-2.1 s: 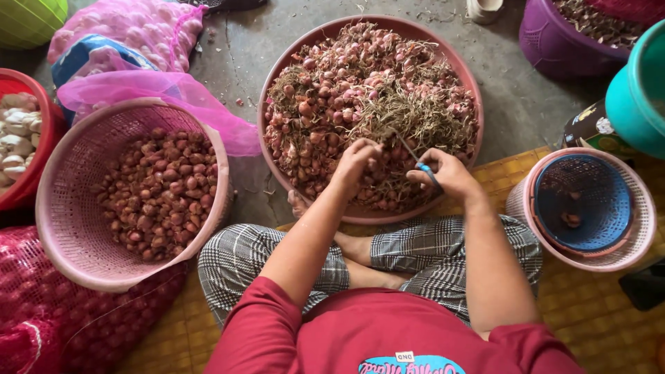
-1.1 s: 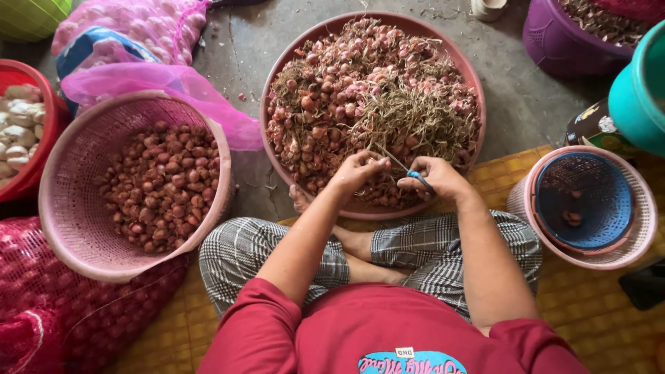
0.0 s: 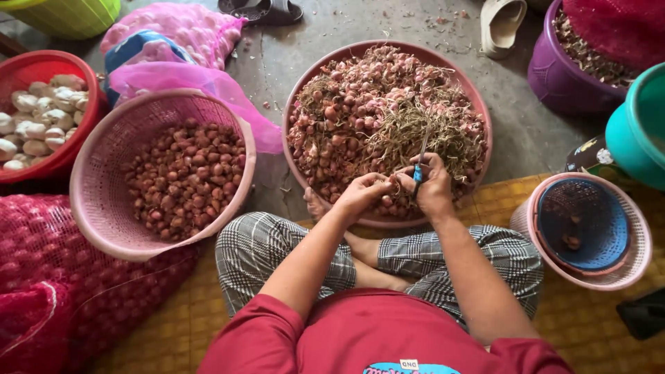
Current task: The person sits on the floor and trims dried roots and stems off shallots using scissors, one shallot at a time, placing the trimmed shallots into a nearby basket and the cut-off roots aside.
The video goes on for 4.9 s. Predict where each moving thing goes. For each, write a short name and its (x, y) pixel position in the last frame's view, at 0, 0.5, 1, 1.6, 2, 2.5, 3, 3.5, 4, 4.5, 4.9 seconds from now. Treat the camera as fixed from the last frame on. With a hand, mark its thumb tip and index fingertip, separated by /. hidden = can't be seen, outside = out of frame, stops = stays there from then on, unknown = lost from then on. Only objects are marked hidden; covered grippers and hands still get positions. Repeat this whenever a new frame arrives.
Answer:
blue-handled scissors: (419, 168) (416, 196) (417, 200) (419, 182) (432, 177) (446, 174) (431, 199) (427, 182) (439, 192) (420, 188) (434, 189)
small red shallot: (394, 183) (390, 178) (391, 190) (401, 196) (382, 173) hidden hidden hidden hidden hidden hidden
left hand: (388, 184)/(390, 182) (384, 181)/(388, 180) (391, 192)/(392, 190) (394, 195)/(397, 196) (383, 175)/(382, 171) (329, 148)/(323, 137) (400, 169)/(394, 164) (397, 170)/(395, 167) (406, 159)/(405, 153) (391, 171)/(392, 170) (401, 173)/(396, 167)
right hand: (400, 175)/(413, 161) (404, 208)/(417, 196) (405, 211)/(417, 200) (399, 189)/(409, 173) (415, 179)/(429, 162) (431, 177)/(443, 171) (421, 207)/(429, 201) (415, 190)/(423, 182) (429, 199)/(434, 195) (411, 193)/(418, 189) (423, 194)/(427, 188)

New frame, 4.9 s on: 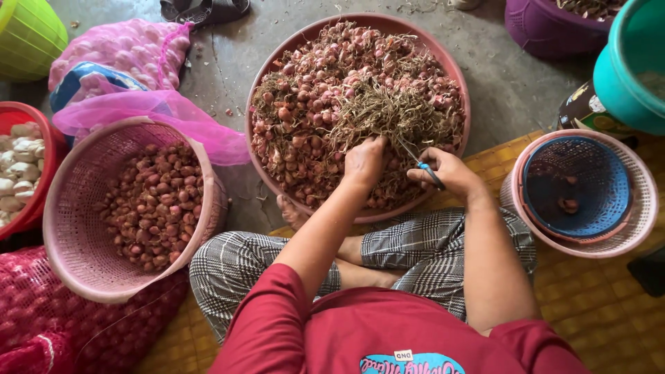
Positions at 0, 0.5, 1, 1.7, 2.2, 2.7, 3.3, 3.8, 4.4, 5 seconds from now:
blue-handled scissors: (422, 165) (421, 175) (414, 186) (394, 168) (400, 168) (393, 177) (428, 151) (430, 174) (418, 171) (417, 157)
small red shallot: (376, 156) (371, 155) (374, 168) (378, 167) (369, 159) (373, 164) (366, 159) (389, 166) (388, 170) hidden
left hand: (388, 153)/(382, 148) (382, 170)/(375, 156) (377, 167)/(372, 166) (381, 167)/(381, 163) (368, 157)/(365, 153) (371, 163)/(365, 157) (370, 157)/(365, 163) (394, 166)/(386, 162) (393, 170)/(386, 167) (237, 163)/(206, 144)
right hand: (410, 174)/(416, 165) (412, 186)/(418, 181) (405, 196)/(412, 190) (386, 178)/(391, 157) (386, 176)/(400, 154) (381, 189)/(396, 172) (411, 159)/(419, 151) (420, 186)/(429, 178) (408, 184)/(415, 174) (403, 165)/(413, 153)

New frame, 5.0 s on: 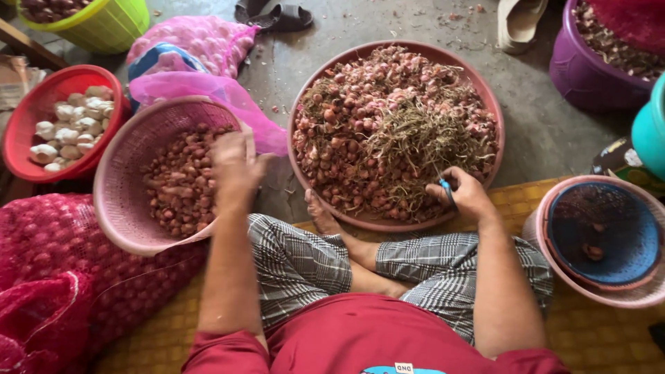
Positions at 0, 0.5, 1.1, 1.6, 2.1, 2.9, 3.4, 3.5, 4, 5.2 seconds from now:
blue-handled scissors: (443, 183) (445, 182) (443, 180) (440, 190) (428, 182) (435, 187) (439, 175) (442, 175) (442, 190) (441, 180)
small red shallot: hidden hidden (417, 156) (401, 159) (406, 173) (401, 158) (396, 160) (390, 154) hidden hidden
left hand: (272, 156)/(249, 134) (412, 158)/(409, 158) (421, 158)/(416, 152) (407, 158)/(395, 153) (407, 171)/(401, 164) (406, 163)/(398, 154) (397, 157)/(396, 155) (394, 155)/(394, 153) (405, 169)/(395, 164) (400, 165)/(400, 165)
right hand: (427, 188)/(438, 180) (427, 182)/(444, 175) (427, 183)/(438, 176) (426, 196)/(432, 189) (418, 183)/(426, 181) (423, 191)/(427, 187) (423, 181)/(430, 178) (425, 177)/(432, 176) (429, 195)/(433, 193) (426, 183)/(432, 181)

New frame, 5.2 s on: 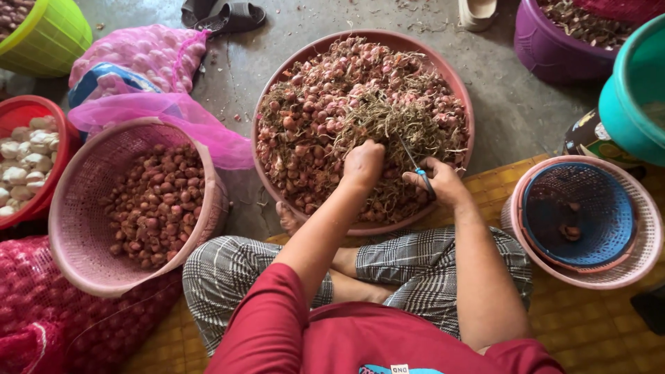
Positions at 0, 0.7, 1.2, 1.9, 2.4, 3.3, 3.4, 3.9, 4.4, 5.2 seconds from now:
blue-handled scissors: (419, 170) (406, 190) (399, 191) (423, 168) (427, 175) (414, 181) (422, 170) (414, 192) (423, 179) (413, 188)
small red shallot: hidden hidden hidden hidden hidden (372, 173) (374, 173) (380, 173) (383, 176) (388, 179)
left hand: (377, 158)/(377, 157) (372, 165)/(373, 167) (373, 176)/(369, 174) (207, 152)/(173, 135) (391, 171)/(386, 159) (379, 170)/(377, 168) (391, 164)/(384, 158) (384, 175)/(378, 172) (388, 175)/(387, 162) (391, 178)/(391, 179)
right hand: (403, 175)/(410, 171) (397, 199)/(401, 194) (391, 202)/(397, 195) (407, 173)/(414, 170) (411, 180)/(417, 175) (400, 189)/(407, 182) (407, 179)/(414, 174) (404, 201)/(409, 196) (409, 187)/(416, 180) (402, 196)/(409, 192)

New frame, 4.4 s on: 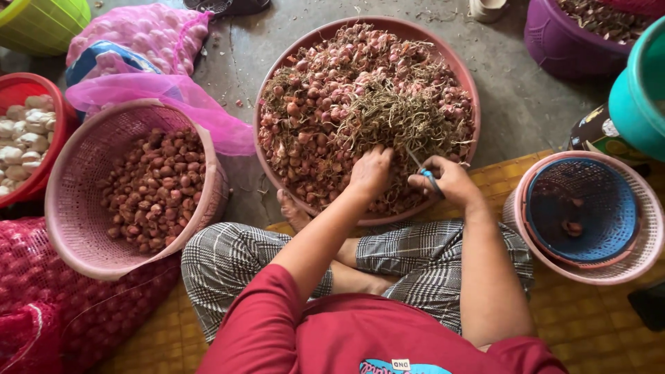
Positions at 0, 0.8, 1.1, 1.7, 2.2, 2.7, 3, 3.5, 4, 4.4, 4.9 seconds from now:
blue-handled scissors: (425, 171) (415, 180) (434, 165) (428, 180) (413, 173) (430, 160) (424, 182) (412, 180) (411, 173) (424, 162) (411, 179)
small red shallot: (385, 167) (390, 171) (389, 147) (383, 150) (387, 163) (382, 160) (379, 159) (389, 173) (398, 169) (402, 171) (387, 159)
left hand: (389, 167)/(389, 154) (392, 170)/(393, 171) (396, 145)/(390, 147) (379, 148)/(384, 148) (382, 161)/(386, 157) (393, 158)/(384, 155) (379, 158)/(377, 156) (384, 170)/(386, 169) (387, 166)/(389, 166) (392, 170)/(395, 169) (379, 160)/(380, 158)
right hand: (411, 179)/(418, 173) (403, 188)/(411, 185) (417, 166)/(426, 163) (415, 188)/(420, 187) (399, 179)/(407, 175) (413, 160)/(424, 154) (411, 189)/(415, 184) (399, 188)/(406, 178) (396, 171)/(402, 158) (403, 167)/(413, 154) (398, 192)/(411, 174)

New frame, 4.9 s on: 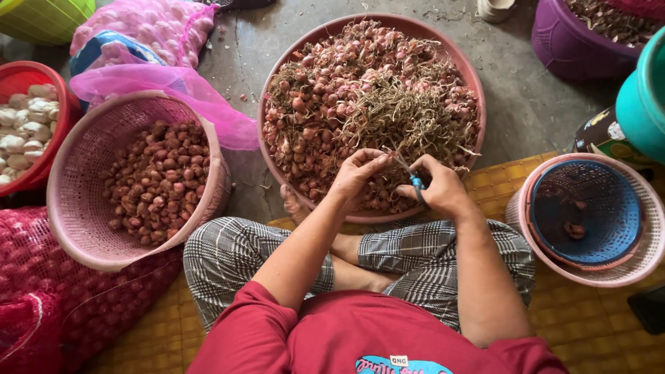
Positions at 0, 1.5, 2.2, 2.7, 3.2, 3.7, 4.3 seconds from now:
blue-handled scissors: (414, 178) (424, 162) (413, 169) (417, 162) (432, 156) (430, 105) (421, 117)
small red shallot: (390, 158) (402, 172) (401, 164) (396, 165) (192, 148) hidden hidden
left hand: (382, 159)/(383, 156) (402, 176)/(401, 166) (397, 163)/(397, 169) (394, 163)/(396, 168) (206, 145)/(192, 144) (352, 152)/(342, 130) (370, 148)/(366, 136)
right hand: (400, 190)/(414, 173) (408, 168)/(414, 153) (404, 170)/(407, 154) (402, 168)/(406, 155) (418, 159)/(433, 145) (410, 122)/(434, 81) (423, 125)/(426, 101)

